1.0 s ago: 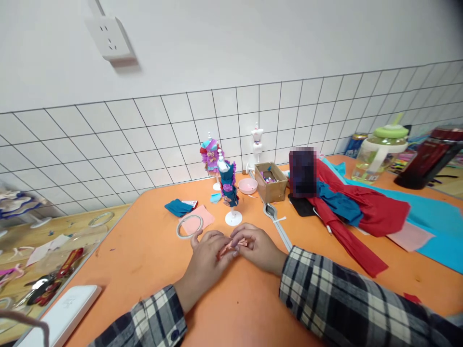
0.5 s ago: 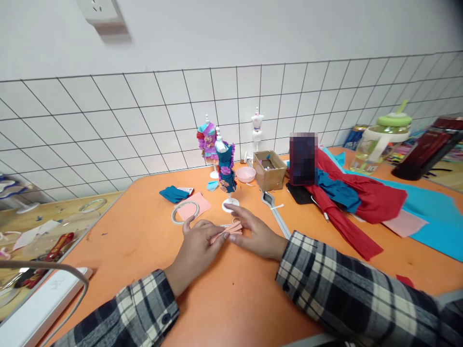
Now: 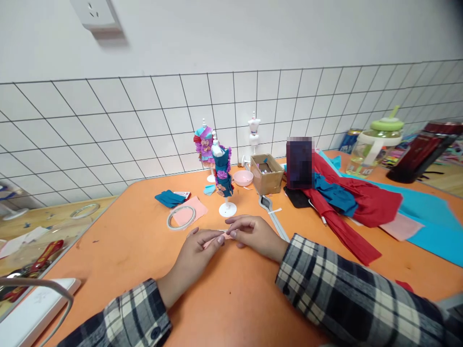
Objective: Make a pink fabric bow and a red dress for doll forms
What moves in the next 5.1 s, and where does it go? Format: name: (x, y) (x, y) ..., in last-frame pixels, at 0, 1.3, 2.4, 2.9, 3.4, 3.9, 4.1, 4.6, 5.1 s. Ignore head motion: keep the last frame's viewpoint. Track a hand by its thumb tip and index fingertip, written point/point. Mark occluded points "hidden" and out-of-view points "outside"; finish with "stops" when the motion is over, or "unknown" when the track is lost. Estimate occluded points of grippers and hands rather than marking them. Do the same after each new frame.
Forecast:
pink fabric bow: (218, 238) (218, 232) (205, 235) (207, 235) (214, 237) (214, 236) (214, 231) (216, 236) (216, 239)
small metal scissors: hidden (229, 233) (233, 226) (228, 238) (223, 260) (230, 252) (232, 247) (229, 256) (226, 254)
left hand: (224, 237)/(229, 241) (221, 227)/(222, 232) (211, 224)/(213, 225) (215, 227)/(215, 232) (221, 235)/(220, 241) (219, 236)/(221, 238) (218, 233)/(221, 234) (220, 237)/(222, 242) (221, 241)/(223, 249)
right hand: (228, 235)/(226, 236) (234, 240)/(233, 240) (247, 230)/(242, 229) (229, 249)/(231, 242) (221, 270)/(230, 259) (224, 264)/(230, 261) (225, 259)/(231, 258) (222, 263)/(228, 263) (223, 265)/(224, 265)

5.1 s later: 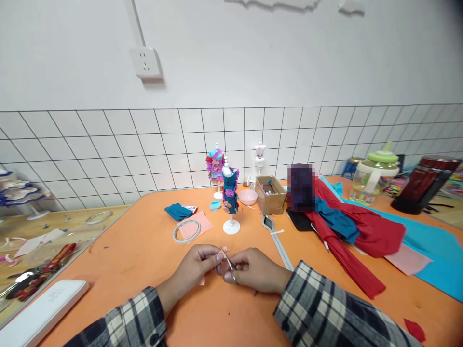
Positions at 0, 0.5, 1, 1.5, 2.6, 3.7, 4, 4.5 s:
pink fabric bow: (220, 254) (222, 255) (220, 246) (199, 238) (212, 238) (225, 259) (222, 259) (221, 255)
small metal scissors: (231, 265) (232, 269) (234, 258) (234, 272) (229, 282) stops
tiny pink fabric scrap: hidden hidden hidden (234, 247) hidden (299, 245) stops
left hand: (225, 255)/(226, 265) (229, 257)/(228, 266) (222, 246)/(224, 249) (200, 232)/(207, 231) (206, 249)/(213, 227) (226, 251)/(223, 247) (223, 247)/(222, 248) (222, 248)/(223, 245)
right hand: (225, 280)/(226, 282) (230, 283)/(225, 279) (234, 274)/(236, 258) (242, 295)/(235, 265) (270, 187)/(265, 182) (222, 252)/(230, 246) (220, 253)/(229, 248) (222, 249)/(229, 249)

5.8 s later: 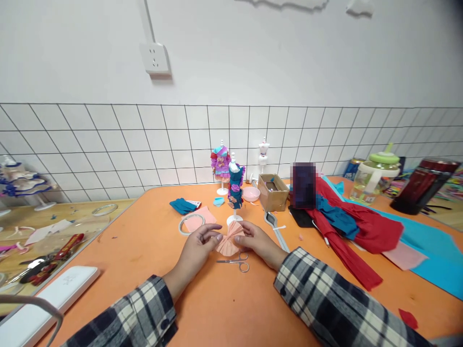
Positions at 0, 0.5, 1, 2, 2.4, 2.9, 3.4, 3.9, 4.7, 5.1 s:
pink fabric bow: (229, 239) (233, 231) (244, 253) (241, 241) stops
white tape roll: (192, 224) (192, 224) (192, 224) (194, 222) (196, 220) (194, 217) (202, 227) (219, 237) (220, 229) (214, 226)
left hand: (224, 235)/(221, 230) (212, 225)/(223, 243) (230, 244)/(220, 256) (197, 232)/(196, 229) (196, 224)/(196, 224) (191, 215)/(196, 220) (213, 240)/(211, 241) (226, 255)/(232, 253) (219, 243)/(225, 245) (214, 238)/(216, 244)
right hand: (233, 238)/(231, 226) (247, 233)/(236, 237) (234, 241)/(232, 216) (247, 230)/(241, 216) (243, 236)/(235, 230) (237, 244)/(229, 241) (234, 240)/(228, 226) (229, 246)/(230, 228) (242, 227)/(243, 229) (241, 229)/(237, 221)

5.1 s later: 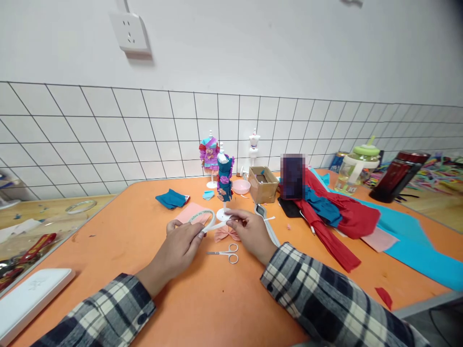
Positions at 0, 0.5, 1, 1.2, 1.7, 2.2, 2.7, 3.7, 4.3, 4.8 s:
white tape roll: (202, 221) (197, 218) (192, 218) stops
white tape strip: (218, 225) (205, 240) (216, 228) (221, 229) (217, 227) (203, 232) (217, 255) (213, 252) (216, 261) (216, 244)
left hand: (202, 233)/(204, 239) (185, 219)/(188, 226) (194, 227)/(198, 219) (211, 233)/(209, 240) (205, 229)/(208, 230) (194, 223)/(197, 222) (217, 244)/(215, 248) (214, 237)/(212, 240) (220, 244)/(217, 248) (214, 243)/(215, 237)
right hand: (230, 223)/(226, 214) (220, 247)/(208, 254) (228, 228)/(225, 226) (229, 228)/(233, 222) (228, 231)/(234, 235) (213, 246)/(218, 236) (218, 242)/(217, 243) (219, 244)/(219, 236) (218, 248)/(219, 250) (216, 257)/(220, 237)

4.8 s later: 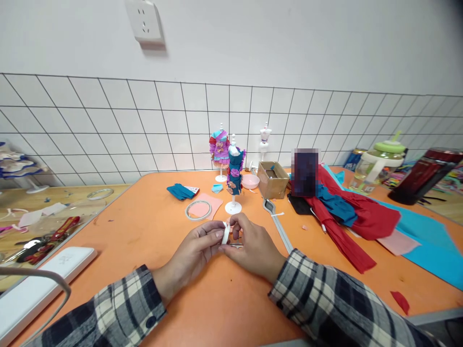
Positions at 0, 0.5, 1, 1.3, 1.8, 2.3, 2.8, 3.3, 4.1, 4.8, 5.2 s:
white tape strip: (226, 234) (227, 242) (227, 249) (226, 241) (229, 242) (225, 244) (227, 226) (227, 237) (225, 241) (224, 224) (223, 227)
left hand: (223, 233)/(224, 227) (228, 234)/(225, 230) (231, 240)/(224, 236) (226, 231)/(219, 226) (229, 237)/(223, 229) (228, 238)/(221, 230) (221, 228)/(220, 221) (229, 235)/(220, 225) (229, 240)/(223, 231) (224, 228)/(220, 216) (224, 229)/(217, 214)
right hand: (224, 246)/(229, 228) (232, 228)/(232, 230) (229, 239)/(230, 240) (232, 233)/(229, 227) (228, 236)/(228, 235) (230, 239)/(228, 241) (240, 234)/(232, 223) (230, 236)/(230, 235) (232, 244)/(221, 248) (233, 235)/(236, 231) (237, 230)/(237, 215)

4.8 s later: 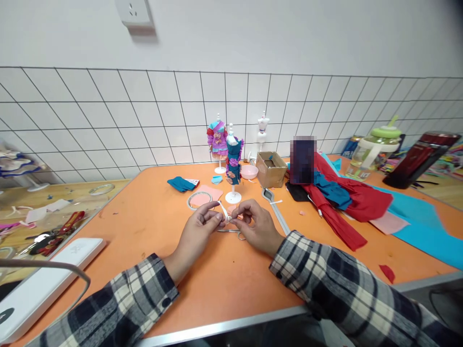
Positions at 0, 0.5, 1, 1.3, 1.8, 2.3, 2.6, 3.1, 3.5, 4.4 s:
white tape strip: (224, 212) (223, 214) (224, 214) (215, 214) (215, 210) (213, 214) (212, 213) (224, 213) (232, 215) (275, 202)
left hand: (224, 215)/(220, 205) (225, 216)/(217, 203) (229, 221)/(220, 208) (218, 213)/(209, 203) (216, 209)/(209, 200) (216, 210)/(210, 199) (217, 211)/(212, 198) (227, 219)/(220, 195) (234, 226)/(227, 198) (228, 223)/(230, 208)
right hand: (233, 222)/(236, 217) (237, 217)/(236, 202) (227, 223)/(230, 224) (219, 247)/(221, 250) (275, 202)/(281, 209) (273, 210)/(281, 210) (273, 209)/(281, 206) (266, 192)/(268, 196) (228, 225)/(231, 224) (275, 193)/(269, 183)

